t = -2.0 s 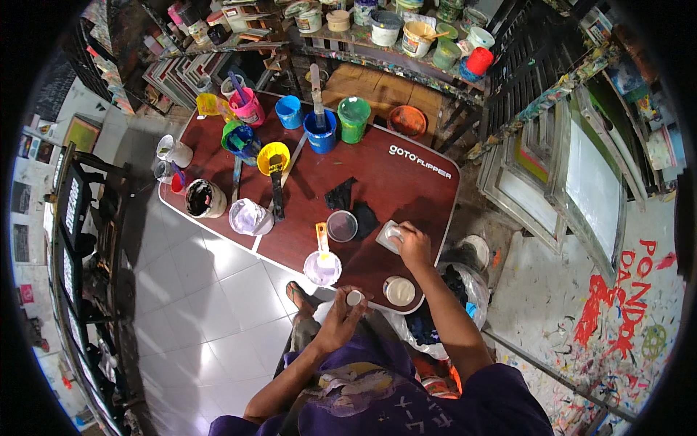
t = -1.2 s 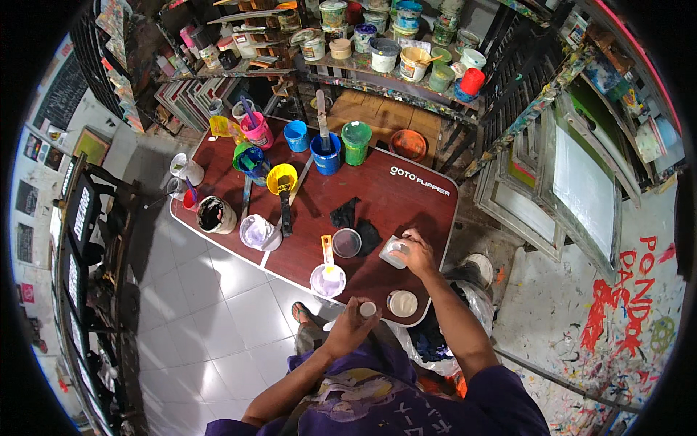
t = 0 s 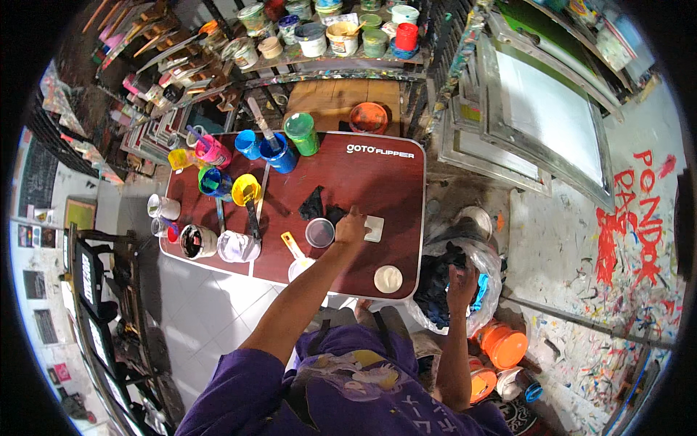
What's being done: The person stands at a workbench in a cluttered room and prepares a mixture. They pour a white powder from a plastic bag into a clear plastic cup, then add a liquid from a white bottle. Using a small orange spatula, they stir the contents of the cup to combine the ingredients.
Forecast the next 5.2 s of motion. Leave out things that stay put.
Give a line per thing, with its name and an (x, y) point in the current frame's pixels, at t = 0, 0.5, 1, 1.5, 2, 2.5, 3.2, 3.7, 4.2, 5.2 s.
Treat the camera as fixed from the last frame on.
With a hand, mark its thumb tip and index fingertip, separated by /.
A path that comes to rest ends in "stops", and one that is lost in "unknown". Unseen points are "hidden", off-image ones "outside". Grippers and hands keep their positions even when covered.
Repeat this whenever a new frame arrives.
white plastic bottle: (374, 229) (366, 227) (361, 231) (355, 234) stops
white cup of lavender mixture: (301, 269) (301, 269) (301, 269) (301, 269) (297, 278) (290, 287) (213, 316) (191, 328) (198, 327) (198, 351)
small orange spatula: (293, 246) (293, 246) (293, 246) (293, 246) (293, 246) (302, 274) (249, 293) (220, 330) hidden hidden
left hand: (366, 233)/(365, 219) (370, 250)/(361, 218) (268, 364)/(257, 359) (302, 344)/(289, 339) (330, 289)/(293, 268) (321, 285)/(294, 270) (254, 299)/(220, 297) (239, 301)/(198, 306) (249, 312)/(210, 291) (244, 331)/(203, 316)
right hand: (450, 268)/(468, 255) (416, 202)/(427, 191) (310, 205)/(316, 187) (306, 188)/(317, 187) (312, 209)/(291, 185) (315, 262)/(319, 258) (274, 293)/(284, 284) (234, 326)/(249, 339) (216, 328)/(220, 322) (220, 341)/(222, 335)

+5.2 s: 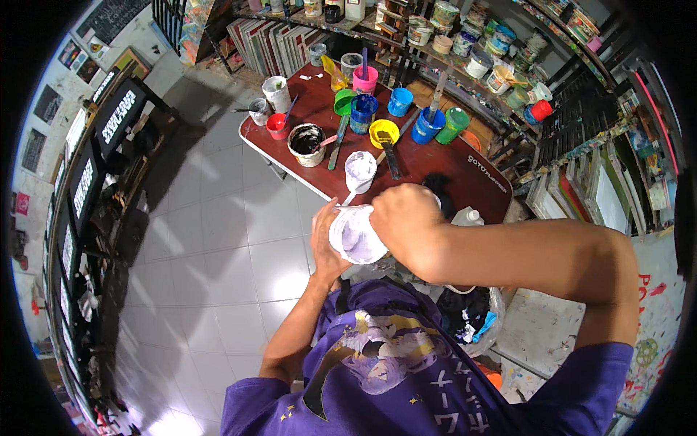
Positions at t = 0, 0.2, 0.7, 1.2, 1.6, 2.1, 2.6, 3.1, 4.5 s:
white cup of lavender mixture: (356, 234) (353, 238) (342, 241) (348, 248) (343, 241) (345, 246) (343, 241) (348, 244) (333, 236)
left hand: (368, 245)/(335, 207) (362, 245)/(327, 209) (363, 253)/(327, 218) (362, 260)/(322, 225) (361, 255)/(322, 223) (351, 244)/(316, 233) (358, 249)/(322, 218) (366, 258)/(329, 223) (356, 253)/(313, 219)
right hand: (389, 235)/(390, 231) (383, 267)/(382, 260) (380, 252)/(381, 247) (389, 275)/(390, 270) (383, 236)/(387, 230) (366, 257)/(393, 266) (364, 275)/(365, 268) (380, 251)/(380, 242) (360, 255)/(363, 246)

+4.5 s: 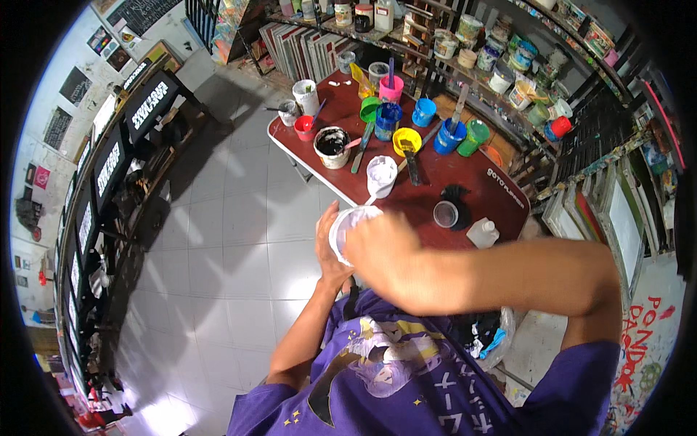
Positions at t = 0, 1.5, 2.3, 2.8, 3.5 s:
left hand: (373, 250)/(334, 212) (367, 243)/(322, 213) (365, 238)/(315, 210) (371, 242)/(328, 212) (375, 246)/(331, 217)
right hand: (376, 247)/(379, 239) (373, 244)/(374, 241) (385, 255)/(385, 246) (378, 250)/(379, 245) (406, 250)/(403, 234)

